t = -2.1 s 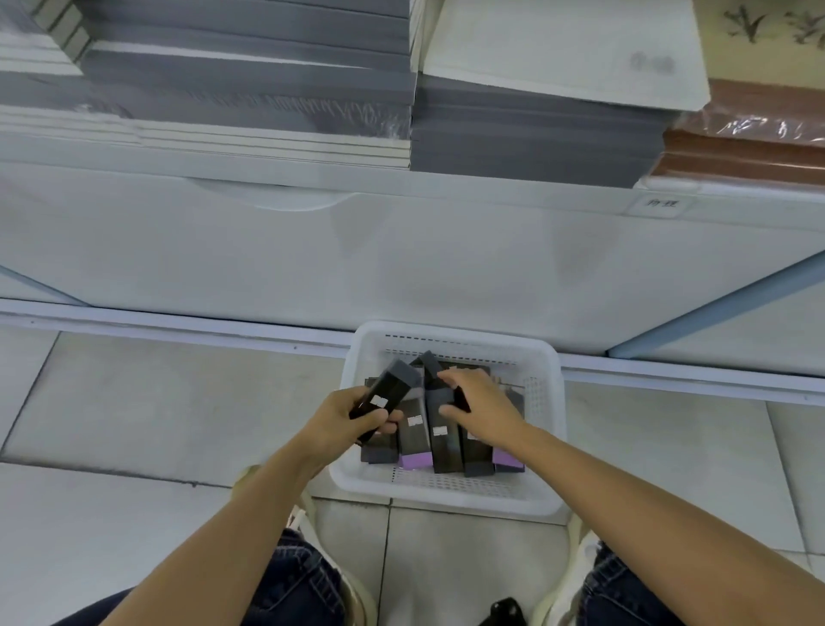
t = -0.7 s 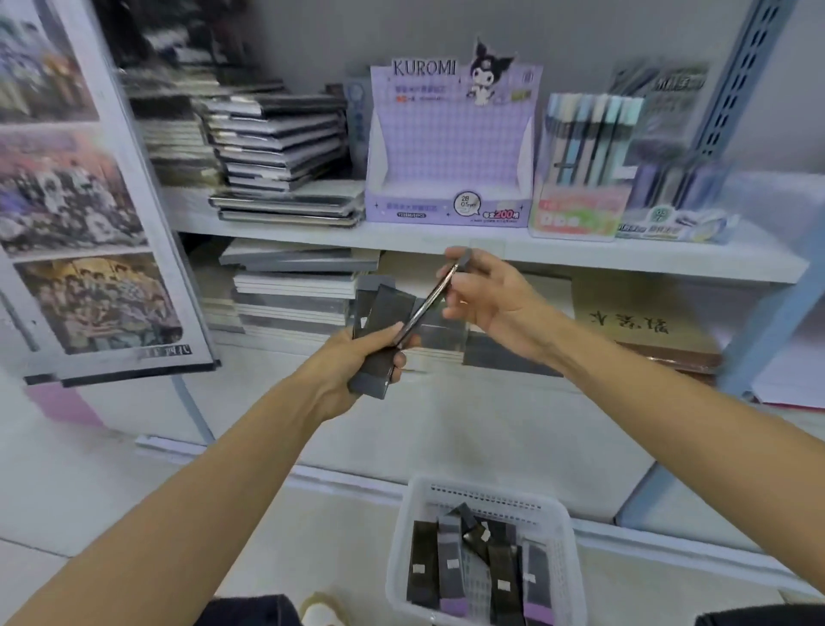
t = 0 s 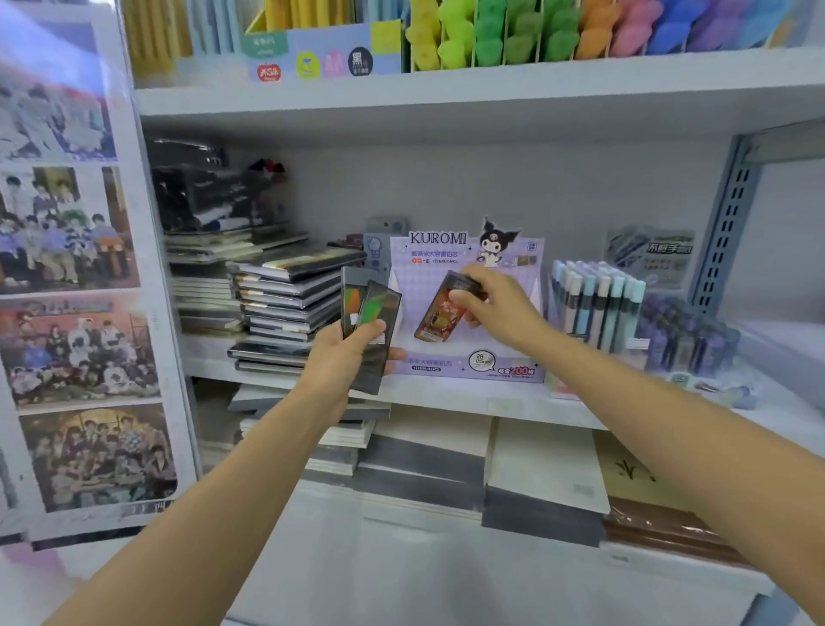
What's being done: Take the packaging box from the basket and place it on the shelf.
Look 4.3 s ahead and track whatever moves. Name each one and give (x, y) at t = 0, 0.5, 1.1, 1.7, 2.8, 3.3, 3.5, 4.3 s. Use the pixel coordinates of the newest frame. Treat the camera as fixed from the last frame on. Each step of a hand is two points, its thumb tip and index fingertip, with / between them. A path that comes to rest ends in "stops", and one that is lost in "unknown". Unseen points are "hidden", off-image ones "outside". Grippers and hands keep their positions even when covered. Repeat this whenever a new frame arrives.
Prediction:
black lead box with orange picture: (446, 307) (425, 284) (419, 300) (413, 304) (418, 315) hidden hidden hidden
black lead box with purple picture: (374, 336) (359, 323) (360, 328) (360, 328) (421, 281) (435, 321) (437, 306) (412, 304)
black lead box with purple picture: (356, 310) (344, 298) (345, 303) (344, 305) (349, 302) (368, 291) (367, 293) (357, 324)
left hand: (383, 322)/(387, 319) (370, 308)/(370, 305) (372, 311)/(372, 311) (371, 313)/(373, 314) (347, 255)/(400, 290) (421, 314)/(413, 304) (409, 301)/(408, 296) (378, 330)/(380, 326)
right hand: (454, 290)/(457, 292) (432, 260)/(438, 266) (421, 279)/(424, 282) (408, 292)/(411, 277) (445, 288)/(441, 297) (442, 277)/(429, 263) (437, 275)/(435, 259) (419, 287)/(418, 277)

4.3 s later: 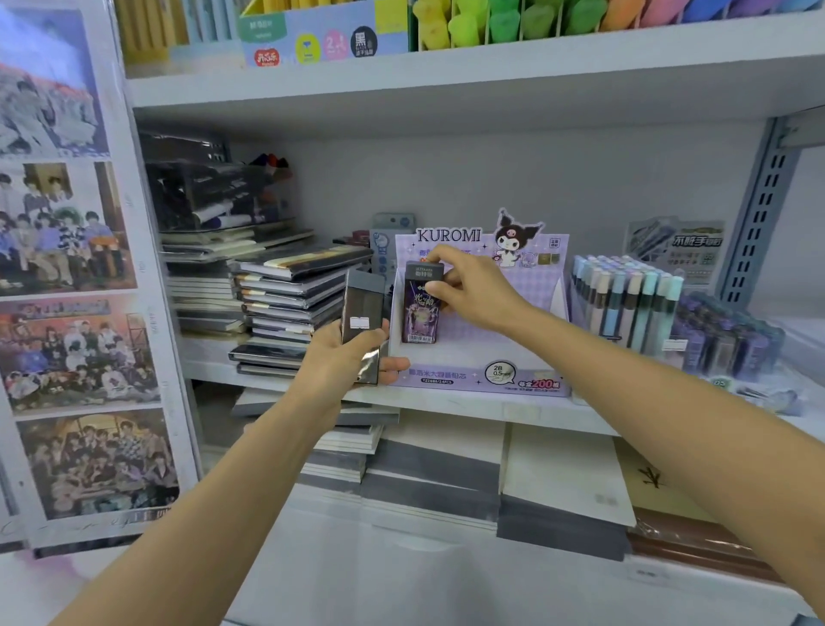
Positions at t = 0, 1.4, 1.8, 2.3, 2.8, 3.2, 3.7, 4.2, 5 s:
black lead box with purple picture: (421, 303) (426, 325) (426, 325) (426, 325) hidden hidden hidden hidden hidden
black lead box with purple picture: (363, 324) (384, 318) (414, 305) (427, 304) (419, 309) stops
left hand: (385, 331)/(388, 327) (395, 331)/(404, 324) (423, 335)/(424, 309) (395, 396)/(400, 343) (390, 409)/(401, 347) (392, 410)/(404, 354) outside outside outside
right hand: (428, 284)/(428, 274) (408, 259)/(399, 243) (422, 289)/(425, 268) (435, 289)/(428, 265) (414, 296)/(403, 266) (421, 305)/(414, 273) outside outside outside

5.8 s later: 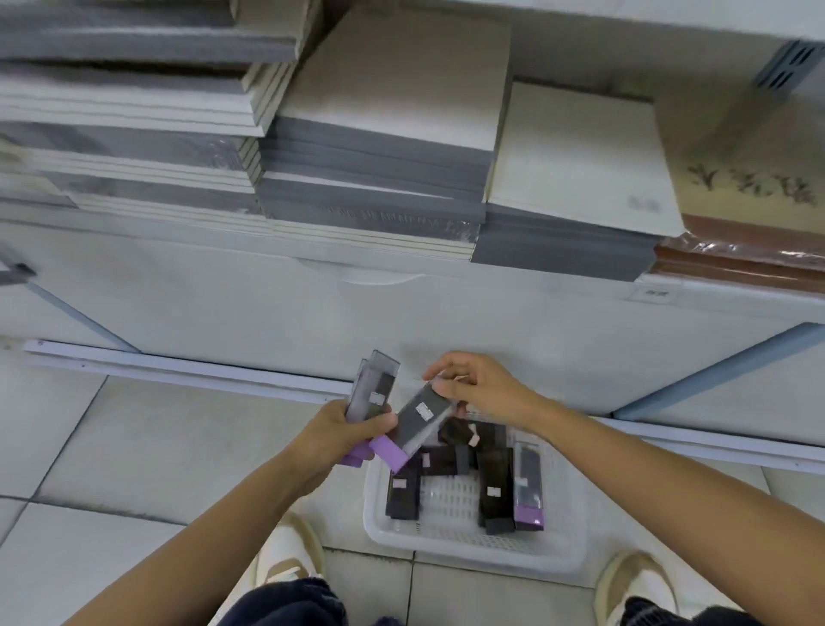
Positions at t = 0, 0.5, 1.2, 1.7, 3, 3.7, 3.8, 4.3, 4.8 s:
purple Kuromi lead box: (415, 423) (310, 305) hidden outside outside outside outside outside hidden
purple Kuromi lead box: (371, 400) (189, 334) hidden hidden hidden hidden hidden hidden hidden
purple Kuromi lead box: (357, 404) (156, 347) hidden hidden hidden hidden hidden hidden hidden
left hand: (398, 418)/(391, 424) (234, 257)/(291, 295) unknown
right hand: (432, 384)/(423, 378) (376, 316)/(359, 321) unknown

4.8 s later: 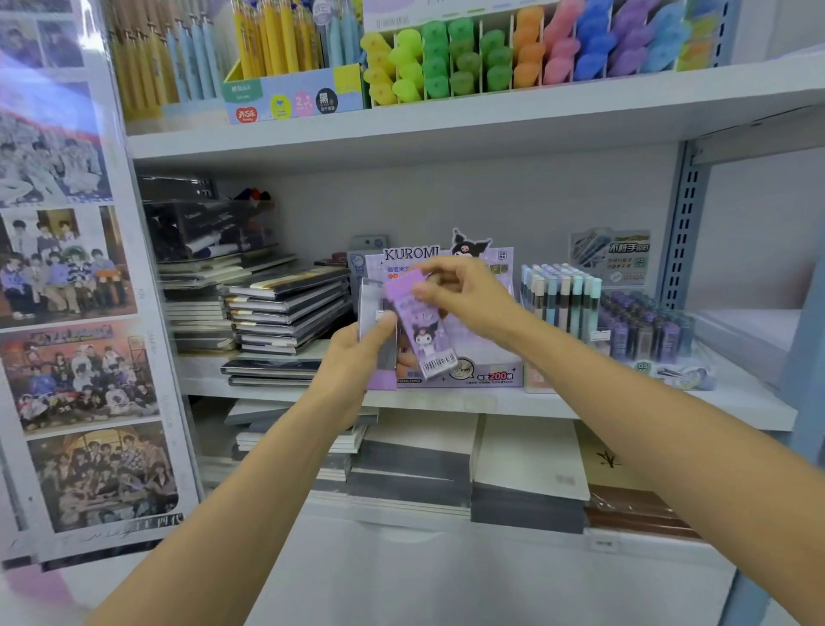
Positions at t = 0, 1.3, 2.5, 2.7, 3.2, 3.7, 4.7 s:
purple Kuromi lead box: (421, 323) (415, 317) (417, 308) (418, 306) (418, 306) hidden hidden
purple Kuromi lead box: (376, 333) (380, 356) (395, 300) (387, 316) (432, 298) (424, 317) (418, 309)
left hand: (394, 317)/(409, 328) (383, 353)/(390, 346) (379, 307)/(389, 314) (383, 326)/(398, 332) (396, 411)/(397, 360) (402, 417)/(400, 358) outside
right hand: (416, 289)/(410, 273) (422, 300)/(421, 286) (438, 315)/(430, 308) (421, 322)/(414, 327) (443, 271)/(439, 255) (426, 296)/(421, 282) outside

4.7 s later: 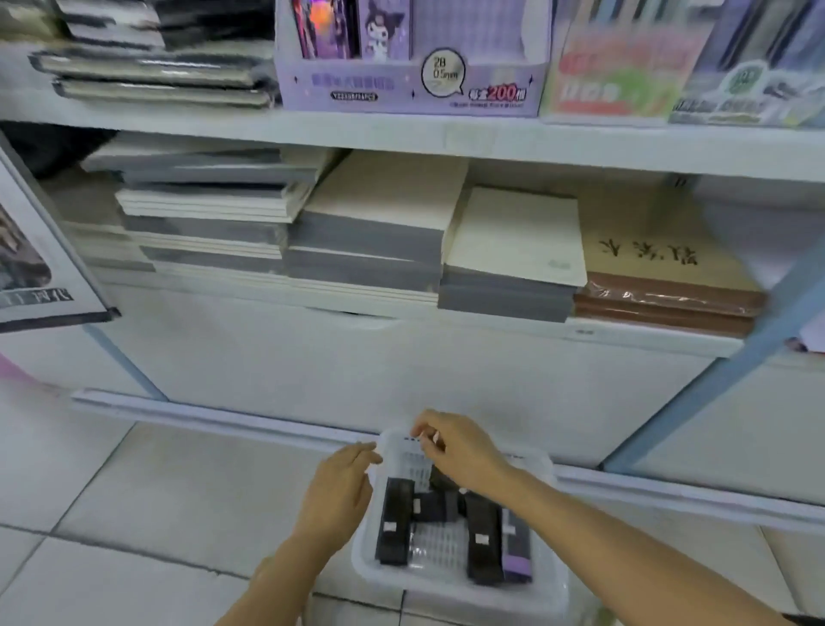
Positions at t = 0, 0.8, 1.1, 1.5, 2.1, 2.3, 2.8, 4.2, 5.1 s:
black lead box with dark red picture: hidden hidden hidden (391, 412) (303, 327) (305, 261) hidden outside outside
black lead box with holographic picture: hidden hidden hidden (363, 421) (290, 333) (278, 282) (294, 192) (334, 47) (333, 51)
black lead box with purple picture: (394, 521) (400, 499) (393, 473) (354, 435) (262, 364) (236, 309) (253, 205) outside outside
left hand: (363, 472)/(381, 452) (382, 478)/(377, 456) (411, 470)/(419, 480) (386, 420)/(394, 423) (323, 259)/(348, 300) (278, 187)/(342, 252) (357, 183)/(349, 189) (355, 52)/(363, 48) (357, 52)/(365, 48)
right hand: (425, 436)/(414, 432) (399, 477)/(398, 479) (398, 441)/(393, 434) (394, 388)/(383, 363) (375, 313)/(358, 268) (395, 252)/(373, 270) (360, 130)/(352, 77) outside outside

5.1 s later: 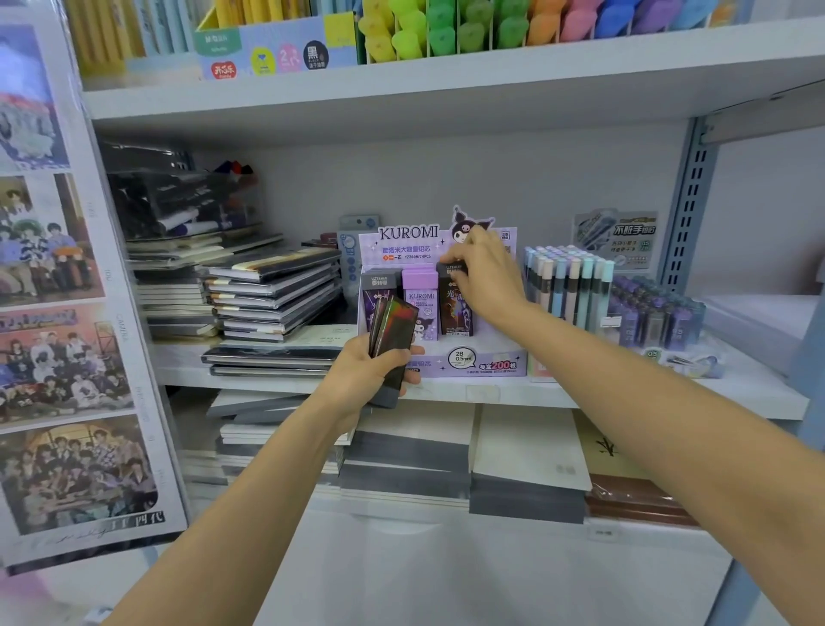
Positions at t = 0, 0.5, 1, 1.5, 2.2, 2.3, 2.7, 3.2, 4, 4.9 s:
black lead box with dark red picture: (455, 299) (496, 315) (496, 315) (496, 315) (496, 315) hidden hidden hidden hidden hidden
black lead box with holographic picture: (393, 350) (414, 329) (413, 318) (435, 310) (474, 279) (463, 288) (463, 299) (459, 304) (465, 300) (465, 300)
black lead box with purple picture: (379, 343) (386, 317) (348, 326) (374, 328) (397, 354) (393, 353) (392, 354) (393, 353) (417, 309) (496, 269)
left hand: (408, 351)/(412, 345) (430, 333)/(419, 325) (385, 302)/(382, 308) (423, 318)/(414, 316) (412, 352)/(420, 344) (409, 353)/(419, 346) (408, 354)/(416, 345) (409, 354)/(417, 347) (378, 282)/(398, 308) (442, 406)/(436, 344)
right hand: (457, 268)/(444, 252) (430, 254)/(429, 240) (452, 320)/(431, 289) (451, 312)/(446, 319) (482, 242)/(476, 233) (474, 256)/(467, 245) (470, 263)/(462, 257) (465, 276)/(457, 267) (458, 313)/(441, 307) (515, 242)/(513, 229)

